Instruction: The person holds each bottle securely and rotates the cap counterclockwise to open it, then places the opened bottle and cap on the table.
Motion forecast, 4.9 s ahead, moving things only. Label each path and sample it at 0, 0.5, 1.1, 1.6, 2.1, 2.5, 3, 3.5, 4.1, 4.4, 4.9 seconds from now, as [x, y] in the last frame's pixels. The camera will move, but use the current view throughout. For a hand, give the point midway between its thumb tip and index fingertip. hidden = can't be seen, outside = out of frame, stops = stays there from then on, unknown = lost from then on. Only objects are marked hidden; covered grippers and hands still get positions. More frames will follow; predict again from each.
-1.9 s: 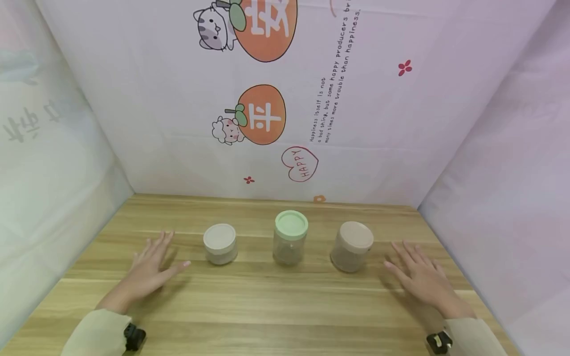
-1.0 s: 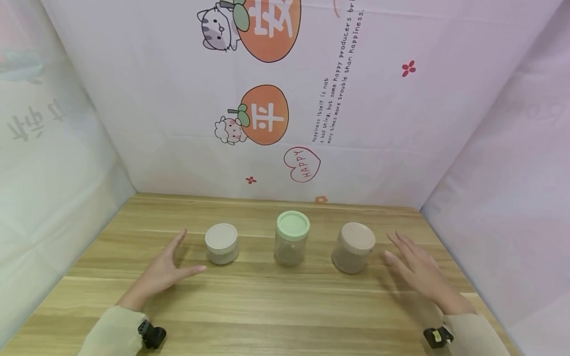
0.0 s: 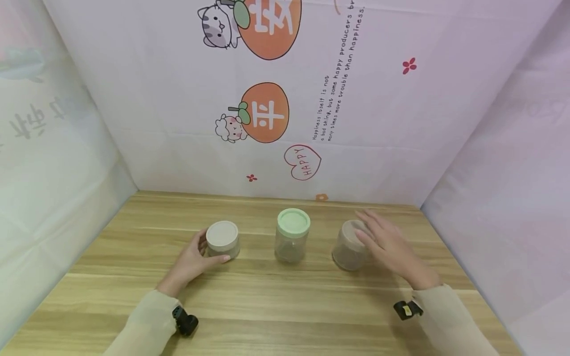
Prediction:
right hand: [362, 222] [331, 211] [278, 209] [246, 221] [227, 230] [223, 229] stops

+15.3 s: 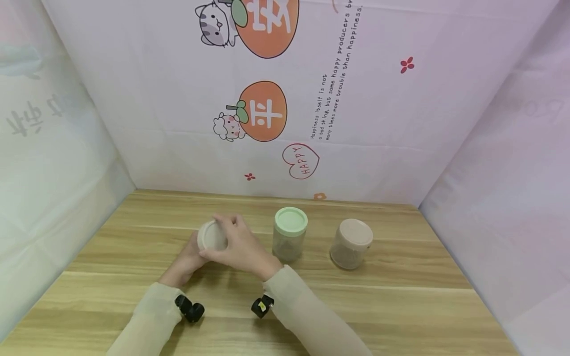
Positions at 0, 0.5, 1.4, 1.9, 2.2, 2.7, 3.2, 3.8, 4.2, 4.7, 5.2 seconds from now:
off-white jar lid: [212, 235] [216, 245] [225, 273] [223, 280] [220, 282] [215, 282] stops
left hand: [227, 238] [218, 241] [222, 241] [221, 241] [222, 241] [222, 241] [223, 241] [222, 241] [222, 240] [223, 235] [233, 218]
right hand: [212, 232] [217, 243] [229, 271] [228, 278] [227, 280] [221, 279] [221, 280] [230, 279] [242, 270] [255, 263] [274, 244]

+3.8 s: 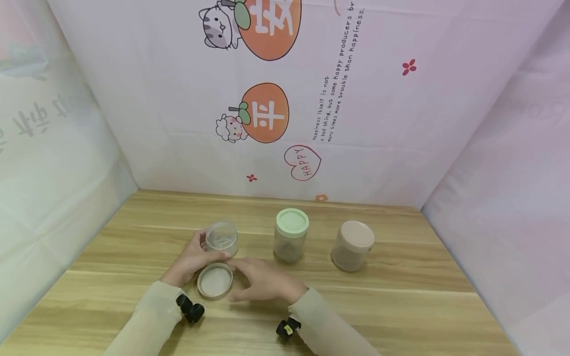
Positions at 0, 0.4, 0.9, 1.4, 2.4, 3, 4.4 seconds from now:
left hand: [224, 242] [224, 240] [225, 235] [235, 219] [288, 233] [293, 229] [294, 229]
right hand: [231, 279] [244, 270] [257, 263] [275, 244] [296, 219] stops

